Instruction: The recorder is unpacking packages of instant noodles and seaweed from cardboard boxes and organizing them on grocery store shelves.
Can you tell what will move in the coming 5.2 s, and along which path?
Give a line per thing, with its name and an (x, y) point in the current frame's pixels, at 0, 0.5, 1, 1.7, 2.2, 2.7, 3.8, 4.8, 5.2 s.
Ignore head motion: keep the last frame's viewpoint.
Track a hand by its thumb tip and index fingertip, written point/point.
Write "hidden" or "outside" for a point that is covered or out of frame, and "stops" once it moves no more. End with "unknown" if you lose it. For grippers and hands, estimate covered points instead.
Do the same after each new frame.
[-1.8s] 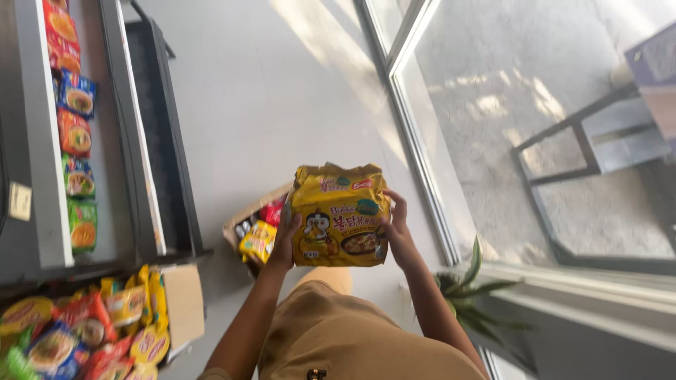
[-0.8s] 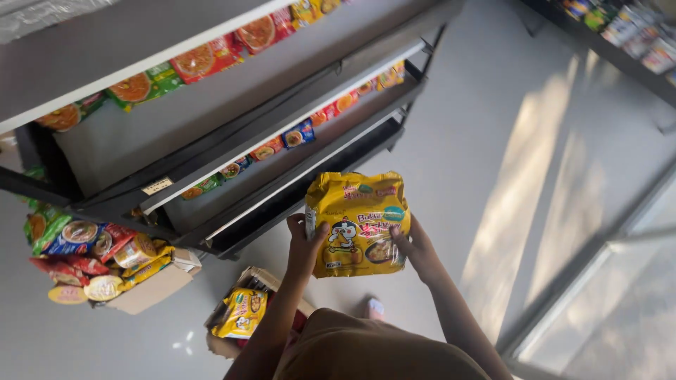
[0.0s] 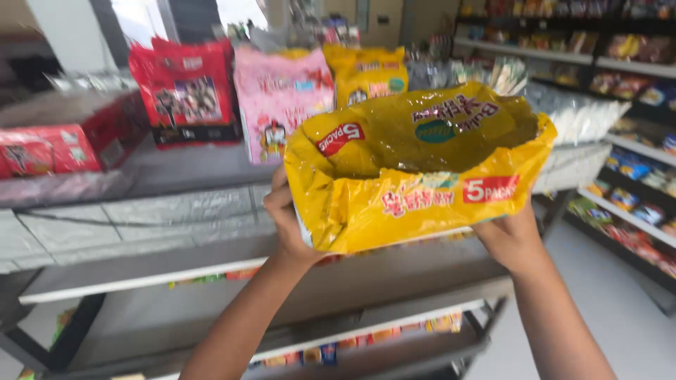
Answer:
yellow Buldak noodle multipack: (414, 169) (381, 110) (389, 112) (387, 107) (379, 93) stops
left hand: (355, 205)/(300, 185) (359, 119)/(338, 85) (363, 136)/(325, 115) (357, 145)/(345, 137) (380, 286)/(377, 278) outside outside outside outside
right hand: (462, 213)/(469, 176) (410, 118)/(431, 94) (399, 146)/(400, 119) (369, 152)/(357, 140) (418, 246)/(407, 246) outside outside outside outside

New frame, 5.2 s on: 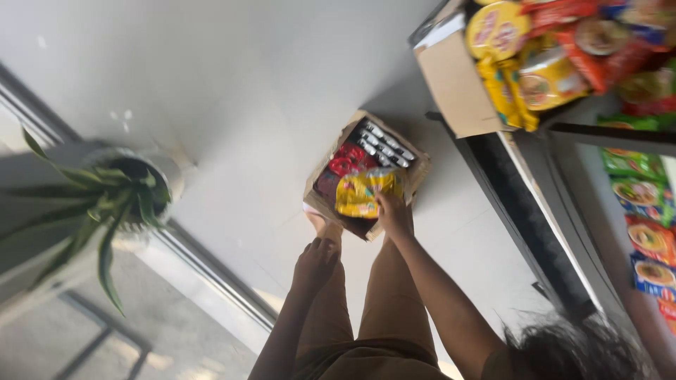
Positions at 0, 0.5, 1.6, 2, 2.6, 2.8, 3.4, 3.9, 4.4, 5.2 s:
yellow Buldak noodle multipack: (367, 193) (391, 332) outside outside hidden hidden hidden hidden hidden hidden
left hand: (338, 255)/(333, 246) (366, 334)/(369, 309) outside outside unknown
right hand: (381, 205)/(377, 197) (410, 341)/(414, 334) outside outside outside unknown

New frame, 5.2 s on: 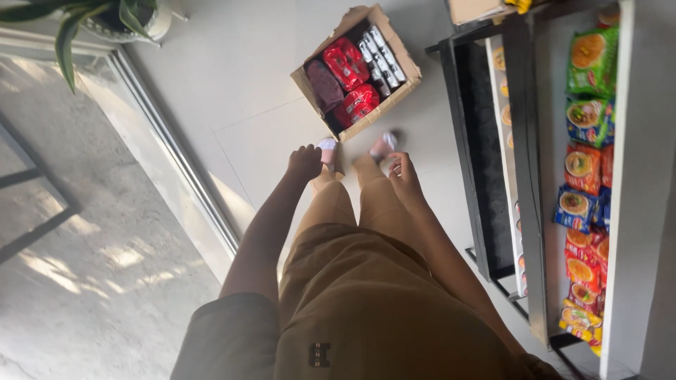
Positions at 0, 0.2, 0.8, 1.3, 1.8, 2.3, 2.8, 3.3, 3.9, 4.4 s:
pink Buldak noodle multipack: (323, 84) (323, 84) (321, 90) (323, 86) (374, 76) (388, 174) (562, 257) outside outside outside
left hand: (317, 162)/(316, 157) (328, 141)/(322, 143) (332, 109)/(323, 113) (334, 98)/(335, 105) (380, 113)/(377, 124) (385, 157)/(386, 153) (505, 212)/(537, 183) outside outside outside
right hand: (390, 174)/(390, 157) (382, 150)/(380, 138) (386, 113)/(386, 104) (384, 113)/(380, 107) (378, 117)/(388, 87) (425, 180)/(427, 168) (590, 323)/(623, 320) outside outside outside

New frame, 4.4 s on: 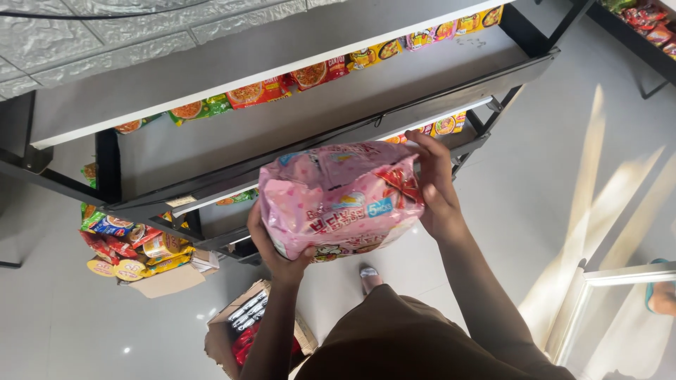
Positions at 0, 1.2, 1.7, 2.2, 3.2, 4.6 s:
pink Buldak noodle multipack: (340, 203) outside outside outside outside hidden
left hand: (314, 247)/(260, 201) outside outside outside (289, 124)/(281, 104) outside
right hand: (421, 187)/(409, 140) outside outside outside (309, 111)/(301, 90) (271, 324)/(270, 326)

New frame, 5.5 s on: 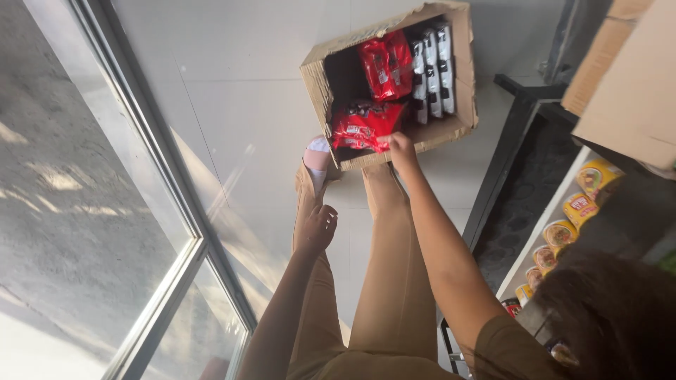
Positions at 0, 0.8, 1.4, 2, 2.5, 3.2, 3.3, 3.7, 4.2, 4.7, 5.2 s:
red Shin Ramyun multipack: (365, 125) outside hidden hidden outside hidden hidden hidden hidden hidden hidden
left hand: (335, 217)/(333, 214) outside unknown
right hand: (390, 136)/(380, 139) outside outside outside outside unknown

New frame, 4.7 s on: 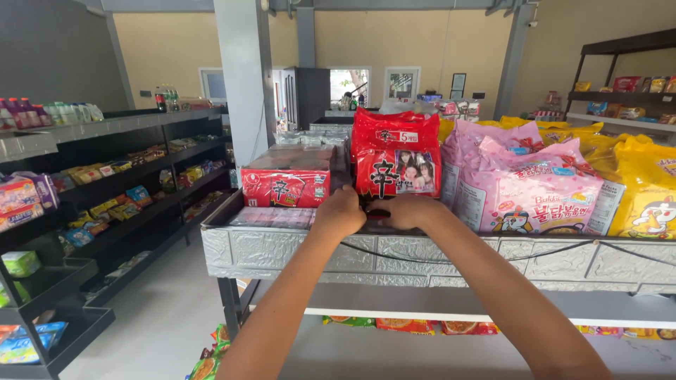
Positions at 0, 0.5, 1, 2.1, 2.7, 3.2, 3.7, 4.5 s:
silver and green seaweed pack: (274, 217) (274, 217) (296, 219) (279, 195) (271, 199) hidden hidden hidden
left hand: (359, 212)/(348, 196) (360, 216)/(354, 212) (283, 207)/(283, 203) (260, 207)/(261, 201) (229, 370)/(221, 355) outside outside outside
right hand: (380, 226)/(369, 210) (380, 222)/(371, 210) (340, 233)/(324, 212) (327, 198)/(329, 169) (262, 375)/(247, 366) outside outside outside

